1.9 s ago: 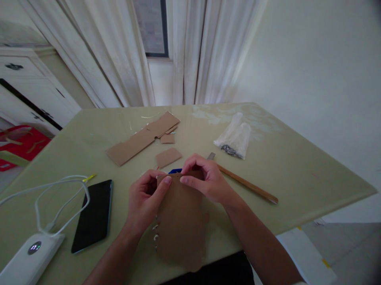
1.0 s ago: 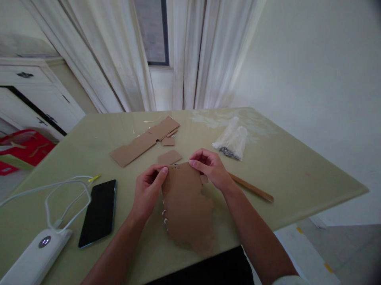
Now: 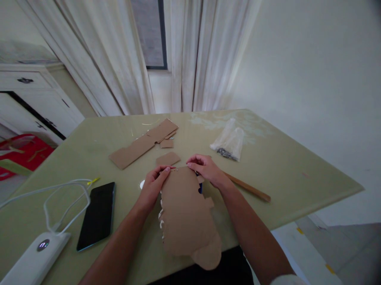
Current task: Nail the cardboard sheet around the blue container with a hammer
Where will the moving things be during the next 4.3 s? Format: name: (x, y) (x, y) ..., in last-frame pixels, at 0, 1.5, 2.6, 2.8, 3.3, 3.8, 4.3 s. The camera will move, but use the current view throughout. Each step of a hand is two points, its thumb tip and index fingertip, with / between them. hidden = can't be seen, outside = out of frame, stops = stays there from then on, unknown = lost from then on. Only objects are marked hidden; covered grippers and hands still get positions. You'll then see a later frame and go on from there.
clear plastic bag of nails: (229, 142) (228, 149) (232, 152) stops
left hand: (172, 167)/(173, 170) (186, 163)/(191, 159) (217, 163)/(216, 150) (219, 159)/(216, 149) (208, 138)/(202, 134) (164, 166)/(164, 165) (165, 160)/(169, 158)
right hand: (187, 164)/(187, 164) (229, 157)/(226, 157) (235, 150)/(232, 151) (231, 150)/(227, 150) (231, 157)/(229, 157) (229, 156)/(229, 157) (227, 146)/(226, 148)

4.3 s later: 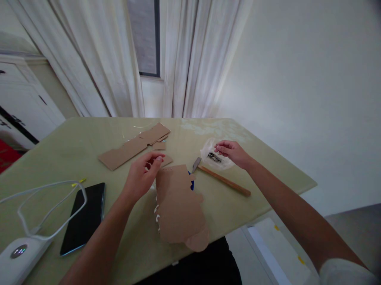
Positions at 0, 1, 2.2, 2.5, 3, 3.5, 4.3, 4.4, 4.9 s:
large brown cardboard sheet: (179, 206) (179, 208) (179, 215) (179, 215) (180, 214) (181, 214) (183, 215) stops
blue container: (192, 185) (192, 185) (190, 178) stops
wooden-handled hammer: (221, 179) (221, 179) (222, 180) (222, 180) (223, 180) (223, 180) (215, 157) stops
small metal nail: (215, 150) (172, 162) (176, 166) stops
left hand: (162, 158)/(164, 157) (172, 160)/(171, 162) (176, 166)/(175, 169) (176, 166)/(175, 169) (175, 166)/(175, 168) stops
right hand: (215, 147)/(214, 149) (195, 165)/(196, 161) (201, 169)/(201, 169) (201, 169)/(201, 168) (203, 169)/(202, 168) (203, 169)/(202, 169) (184, 154)/(184, 157) stops

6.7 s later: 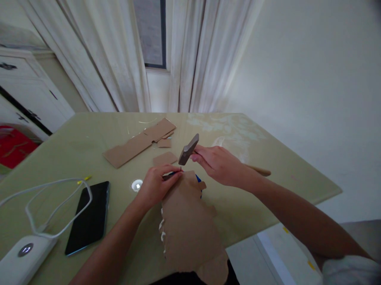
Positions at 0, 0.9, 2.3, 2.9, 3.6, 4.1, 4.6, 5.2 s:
left hand: (181, 173)/(183, 172) (181, 173)/(184, 172) (181, 173)/(183, 172) (182, 173)/(183, 173) (182, 174)/(183, 174) (181, 174)/(183, 174) (181, 174)/(182, 173) (185, 180)/(183, 174)

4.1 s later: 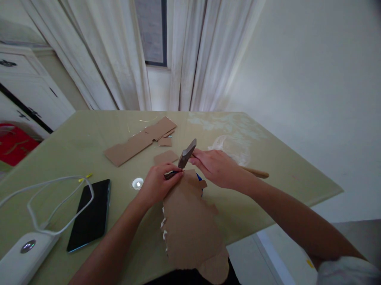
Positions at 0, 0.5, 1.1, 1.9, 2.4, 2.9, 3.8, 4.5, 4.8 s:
wooden-handled hammer: (225, 164) (225, 165) (226, 166) (225, 170) (223, 167) (224, 169) (225, 168) (229, 174) (229, 173)
right hand: (189, 161)/(192, 162) (190, 161)/(192, 161) (192, 161)/(193, 163) (192, 164)/(193, 165) (198, 160)/(196, 163) (196, 162)/(194, 164) (194, 164)/(195, 167) (205, 169)/(204, 167) (205, 172)/(204, 169)

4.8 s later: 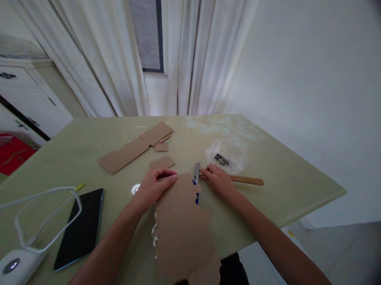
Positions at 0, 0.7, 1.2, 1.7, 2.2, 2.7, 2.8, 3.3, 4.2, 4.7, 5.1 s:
large brown cardboard sheet: (183, 227) (184, 223) (186, 225) (184, 225) (180, 231) (180, 229) (181, 229) (181, 229) (176, 233) (175, 233) (185, 230)
small metal nail: hidden hidden hidden hidden hidden hidden hidden (231, 156) (180, 172) (185, 168) (186, 164)
left hand: (179, 175)/(177, 177) (177, 172)/(176, 177) (179, 180)/(177, 176) (178, 182)/(178, 176) (177, 185)/(178, 178) (177, 185)/(178, 178) (177, 184)/(178, 178) (178, 185)/(178, 178) (176, 187)/(178, 179) (178, 184)/(173, 182) (181, 180)/(178, 176)
right hand: (202, 176)/(202, 174) (222, 159)/(222, 162) (223, 162)/(221, 162) (232, 154)/(231, 154) (230, 152)/(229, 150) (226, 161)/(224, 160) (227, 162)/(224, 161) (232, 158)/(231, 158) (183, 173)/(180, 172) (188, 163)/(188, 161) (190, 160)/(192, 158)

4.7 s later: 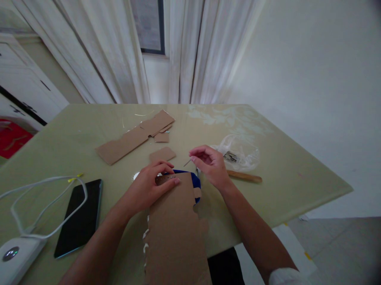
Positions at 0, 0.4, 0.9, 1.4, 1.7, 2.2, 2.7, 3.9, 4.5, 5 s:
large brown cardboard sheet: (175, 230) (186, 226) (186, 228) stops
small metal nail: (188, 162) (189, 158) (188, 159) (187, 159) (194, 160) (186, 171) stops
left hand: (179, 179)/(174, 177) (183, 175)/(179, 170) (187, 173)/(187, 169) (180, 170)/(183, 172) (187, 182)/(183, 173) (186, 181)/(184, 172) stops
right hand: (191, 158)/(191, 155) (193, 154)/(195, 151) (192, 154)/(196, 152) (193, 153)/(196, 151) (199, 155)/(198, 153) (190, 167)/(183, 166) (190, 168)/(182, 166) (189, 171)/(183, 169) stops

